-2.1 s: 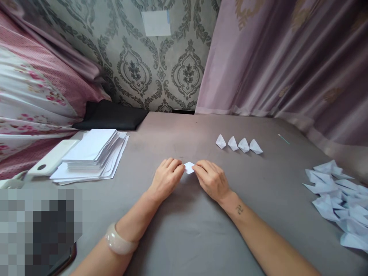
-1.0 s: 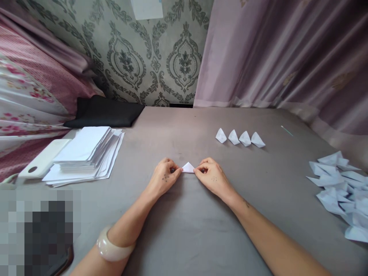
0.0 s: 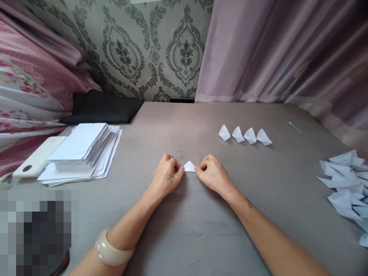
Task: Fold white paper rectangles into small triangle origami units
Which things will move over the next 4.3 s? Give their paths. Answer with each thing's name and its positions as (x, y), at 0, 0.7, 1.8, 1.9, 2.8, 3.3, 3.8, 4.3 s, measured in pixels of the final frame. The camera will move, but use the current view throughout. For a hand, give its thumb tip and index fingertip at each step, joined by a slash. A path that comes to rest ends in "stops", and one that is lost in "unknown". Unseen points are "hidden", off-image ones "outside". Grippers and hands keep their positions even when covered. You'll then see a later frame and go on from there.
white origami paper boat: (189, 166) (192, 167) (187, 167) (185, 167) (187, 166) (189, 167) (188, 172) (197, 179)
left hand: (182, 167)/(180, 169) (183, 169)/(195, 168) (182, 166)/(191, 164) (177, 160)/(182, 157) (181, 170)/(187, 172) (185, 169)/(186, 172) (189, 172)/(190, 168) (198, 182)/(195, 174)
right hand: (197, 167)/(200, 173) (210, 174)/(196, 171) (197, 179)/(186, 167) (194, 181)/(184, 167) (196, 183)/(184, 171) (194, 168)/(190, 168) (192, 172)/(190, 168) (200, 173)/(195, 172)

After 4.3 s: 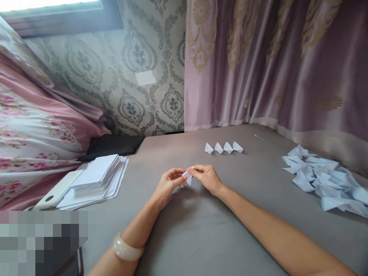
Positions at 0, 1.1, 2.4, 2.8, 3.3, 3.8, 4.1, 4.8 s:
white origami paper boat: (188, 176) (184, 169) (187, 173) (187, 176) (187, 177) (185, 168) (184, 172) (186, 171)
left hand: (188, 177)/(187, 175) (184, 171)/(183, 172) (182, 168)/(187, 175) (185, 173)/(183, 182) (187, 176)/(183, 178) (185, 173)/(178, 166) (187, 174)/(185, 168) (186, 174)/(187, 172)
right hand: (189, 169)/(186, 172) (192, 167)/(187, 164) (189, 173)/(187, 176) (191, 175)/(191, 181) (188, 175)/(188, 178) (186, 171)/(189, 165) (186, 173)/(187, 166) (188, 168)/(186, 170)

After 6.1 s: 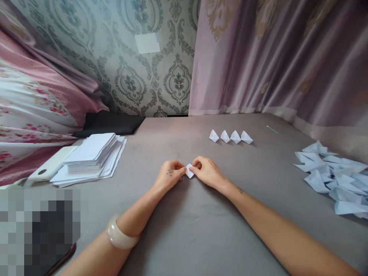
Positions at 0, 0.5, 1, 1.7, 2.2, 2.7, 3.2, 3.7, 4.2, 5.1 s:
white origami paper boat: (189, 171) (189, 170) (189, 169) (189, 170) (189, 170) (189, 170) (190, 169) (189, 169) (189, 170) (188, 159)
left hand: (187, 168)/(186, 170) (185, 175)/(189, 173) (187, 171)/(187, 175) (185, 167)/(186, 171) (184, 168)/(184, 171) (184, 169)/(187, 166) (181, 175)/(190, 171) (179, 171)/(186, 169) (184, 168)/(183, 170) (191, 163)/(188, 162)
right hand: (191, 168)/(192, 167) (195, 171)/(193, 176) (193, 173)/(193, 174) (194, 167)/(193, 173) (193, 167)/(194, 172) (192, 168)/(196, 168) (200, 171)/(193, 173) (200, 173)/(198, 177) (200, 173)/(200, 178) (189, 162)/(189, 163)

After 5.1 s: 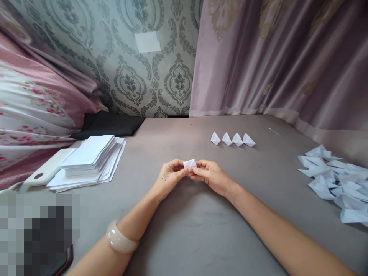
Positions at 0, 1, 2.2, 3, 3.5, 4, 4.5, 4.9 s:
white origami paper boat: (190, 164) (190, 171) (189, 172) (189, 171) (189, 172) (188, 172) (187, 172) (188, 169)
left hand: (193, 168)/(190, 167) (189, 176)/(189, 178) (185, 174)/(183, 176) (185, 176)/(191, 175) (177, 184)/(185, 181) (180, 180)/(187, 179) (189, 175)/(188, 173) (189, 171)/(186, 174)
right hand: (191, 168)/(191, 168) (195, 173)/(195, 177) (193, 171)/(193, 175) (200, 176)/(192, 176) (200, 176)/(195, 178) (192, 172)/(189, 171) (189, 174)/(190, 173) (189, 172)/(189, 175)

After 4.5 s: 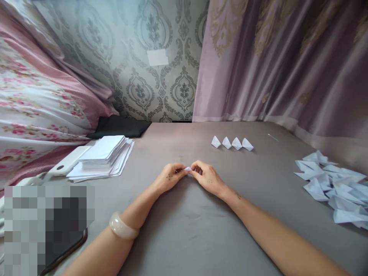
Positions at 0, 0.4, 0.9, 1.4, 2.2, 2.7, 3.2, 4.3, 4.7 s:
left hand: (189, 171)/(189, 171) (189, 167)/(187, 171) (188, 171)/(189, 172) (189, 173)/(189, 173) (184, 174)/(185, 173) (180, 174)/(186, 175) (184, 172)/(185, 174) (191, 168)/(190, 167) (190, 167)/(190, 170)
right hand: (190, 171)/(190, 170) (190, 168)/(189, 172) (191, 175)/(188, 175) (193, 174)/(190, 173) (195, 173)/(194, 173) (200, 171)/(194, 172) (195, 174)/(196, 179) (191, 170)/(189, 174) (189, 171)/(189, 175)

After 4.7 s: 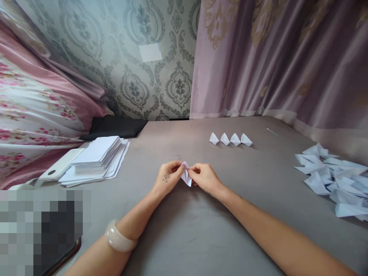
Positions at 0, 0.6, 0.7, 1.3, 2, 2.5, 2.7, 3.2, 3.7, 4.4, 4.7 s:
white origami paper boat: (186, 174) (186, 175) (188, 174) (188, 170) (185, 166) (186, 174) (187, 175) (186, 175) (182, 163) (191, 152) (204, 140)
left hand: (187, 166)/(188, 169) (185, 166)/(186, 166) (186, 166)/(187, 165) (191, 170)/(190, 170) (186, 169)/(184, 160) (185, 171)/(187, 172) (183, 172)/(186, 174) (183, 171)/(185, 173) (182, 162)/(183, 161) (174, 150)/(177, 158) (177, 155)/(177, 160)
right hand: (187, 170)/(187, 175) (188, 168)/(187, 177) (189, 166)/(187, 174) (191, 164)/(187, 167) (191, 170)/(188, 171) (193, 170)/(191, 175) (192, 172)/(188, 174) (190, 169)/(188, 168) (188, 169)/(183, 167) (197, 158)/(195, 161) (208, 147)/(205, 149)

